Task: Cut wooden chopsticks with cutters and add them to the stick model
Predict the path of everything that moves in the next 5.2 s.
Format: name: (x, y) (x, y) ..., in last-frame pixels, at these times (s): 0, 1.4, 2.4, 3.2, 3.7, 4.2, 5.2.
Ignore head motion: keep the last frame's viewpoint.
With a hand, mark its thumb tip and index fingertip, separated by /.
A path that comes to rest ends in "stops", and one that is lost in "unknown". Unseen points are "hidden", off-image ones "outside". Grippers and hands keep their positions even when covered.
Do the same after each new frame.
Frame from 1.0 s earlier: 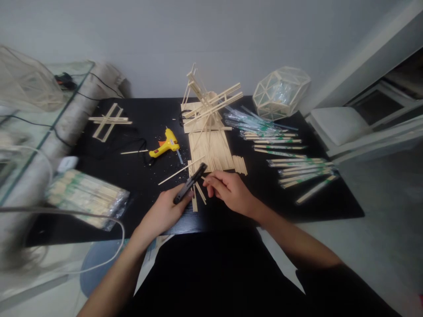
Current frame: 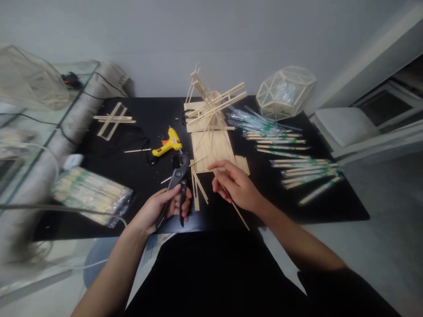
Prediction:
black cutters: (177, 182) (139, 171) (150, 153) (135, 157) (140, 156) (203, 152) (197, 156)
wooden chopstick: (233, 202) (197, 178) (184, 173) (167, 173) (172, 174) (208, 169) (209, 169)
short cut chopstick: (201, 185) (201, 185) (201, 185) (196, 176) (204, 179) (211, 175) hidden
left hand: (183, 186)/(190, 196) (165, 171)/(168, 172) (174, 164)/(171, 167) (162, 165)/(156, 166) (168, 164)/(161, 164) (207, 167)/(202, 155) (211, 170)/(206, 167)
right hand: (215, 172)/(209, 170) (222, 167)/(231, 169) (196, 184)/(201, 179) (200, 182)/(198, 178) (200, 174)/(199, 172) (206, 177)/(206, 176) (208, 177)/(206, 178)

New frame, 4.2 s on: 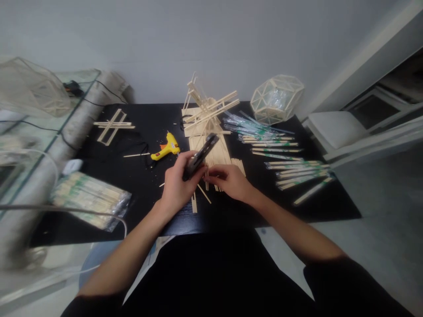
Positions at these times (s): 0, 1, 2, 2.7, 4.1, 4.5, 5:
black cutters: (200, 156) (195, 159) (191, 159) (190, 175) (187, 172) (187, 176) (196, 180)
wooden chopstick: (205, 172) (206, 172) (203, 174) (204, 170) (199, 170) (211, 185) (211, 185)
short cut chopstick: (208, 177) hidden hidden hidden (207, 177) (256, 168) (254, 168)
left hand: (204, 170)/(199, 159) (208, 173)/(203, 169) (208, 177)/(202, 170) (175, 188)/(177, 170) (168, 183)/(176, 168) (188, 182)/(181, 184) (195, 183)/(187, 196)
right hand: (203, 179)/(203, 179) (206, 180)/(203, 180) (207, 181)/(203, 182) (205, 181)/(205, 184) (210, 181)/(209, 182) (251, 167)/(253, 165) (225, 172)/(222, 171)

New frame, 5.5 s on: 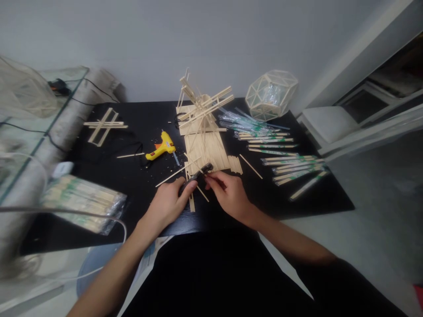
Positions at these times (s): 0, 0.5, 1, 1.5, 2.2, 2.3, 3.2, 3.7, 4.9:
black cutters: (196, 177) (198, 179) (197, 180) (198, 189) (188, 182) (185, 178) (203, 147) (206, 146) (171, 158)
wooden chopstick: (206, 176) (206, 179) (218, 194) (220, 200) (217, 188) (217, 187) hidden hidden hidden
wooden chopstick: (173, 175) (173, 175) (173, 175) (173, 175) (173, 175) (173, 175) (173, 175) (173, 175) (186, 167)
short cut chopstick: (251, 166) (251, 166) (251, 166) (251, 166) (251, 166) (251, 166) (243, 157) (245, 160) hidden
left hand: (194, 182)/(186, 195) (195, 184)/(191, 193) (196, 185)/(190, 195) (202, 191)/(191, 198) (191, 187)/(177, 198) (191, 186)/(177, 197) (202, 160)/(197, 165) (202, 159)/(199, 164) (175, 170)/(173, 176)
right hand: (207, 178)/(203, 182) (207, 180)/(205, 187) (208, 180)/(206, 179) (204, 178)/(206, 182) (209, 168)/(211, 173) (210, 167)/(211, 172) (242, 165)/(240, 164) (244, 168)/(244, 164) (229, 170)/(227, 171)

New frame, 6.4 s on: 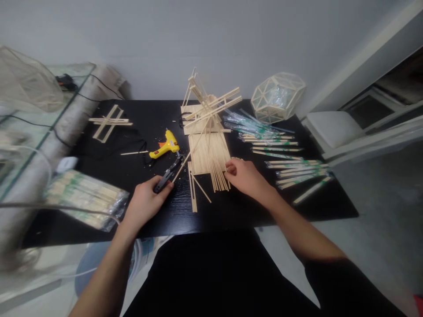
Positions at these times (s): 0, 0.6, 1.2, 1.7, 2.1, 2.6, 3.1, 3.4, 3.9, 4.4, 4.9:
black cutters: (169, 173) (171, 174) (171, 175) (173, 178) (177, 178) (163, 177) (175, 178) (180, 170) (201, 173) stops
wooden chopstick: (182, 166) (183, 159) (178, 156) (179, 156) (182, 159) (191, 172) (209, 172) (226, 161) (219, 168) (218, 170) (217, 170)
left hand: (172, 184)/(167, 189) (173, 183)/(169, 187) (171, 183)/(168, 182) (171, 185)/(169, 183) (172, 187)/(170, 183) (177, 190)/(173, 193) (192, 194)/(188, 197) (190, 181)/(186, 185) (197, 181)/(195, 176) (200, 183)/(195, 184) (200, 184)/(195, 185)
right hand: (228, 173)/(223, 170) (228, 175)/(224, 172) (205, 192)/(200, 192) (211, 179)/(205, 177) (212, 178)/(207, 177) (209, 169)/(206, 161) (219, 159)/(219, 154) (222, 161)/(216, 160) (215, 171)/(214, 170) (215, 173)/(214, 171) (213, 173)/(211, 172)

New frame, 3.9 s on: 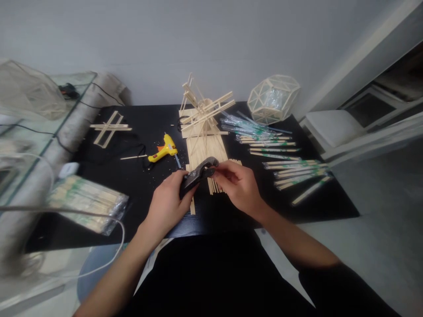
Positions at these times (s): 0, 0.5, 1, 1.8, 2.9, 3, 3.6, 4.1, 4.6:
black cutters: (198, 175) (199, 177) (198, 177) (197, 179) (197, 180) (196, 181) (171, 183) (191, 182) (195, 181)
wooden chopstick: (214, 170) (214, 172) (212, 173) (211, 175) (210, 175) (209, 176) (204, 180) (225, 194) (213, 180)
left hand: (194, 184)/(192, 178) (197, 186)/(192, 186) (197, 187)/(192, 188) (191, 189)/(186, 194) (189, 192)/(188, 196) (190, 192)/(189, 196) (185, 187)/(179, 201) (184, 192)/(181, 190) (182, 194)/(180, 192)
right hand: (210, 173)/(210, 172) (210, 175)/(209, 174) (208, 176)/(207, 174) (208, 176)/(207, 180) (208, 175)/(209, 186) (208, 176)/(209, 187) (204, 178)/(202, 186) (205, 175)/(205, 185) (206, 175)/(210, 191)

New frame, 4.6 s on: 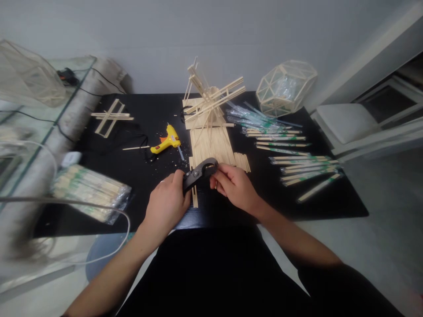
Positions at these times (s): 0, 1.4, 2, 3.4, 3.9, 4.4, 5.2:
black cutters: (198, 174) (193, 172) (202, 176) (192, 170) (155, 163) (137, 161) (140, 157)
wooden chopstick: (218, 173) (214, 171) (219, 177) (231, 191) (213, 169) (202, 174) (186, 186)
left hand: (185, 187)/(183, 184) (196, 181)/(192, 186) (191, 185)/(189, 183) (201, 181)/(199, 194) (186, 177)/(184, 174) (172, 166)/(170, 170) (172, 164)/(169, 168)
right hand: (211, 169)/(214, 185) (212, 171)/(208, 169) (215, 170)/(213, 180) (215, 170)/(209, 167) (237, 159)/(243, 164) (261, 149)/(259, 150) (227, 174)/(228, 170)

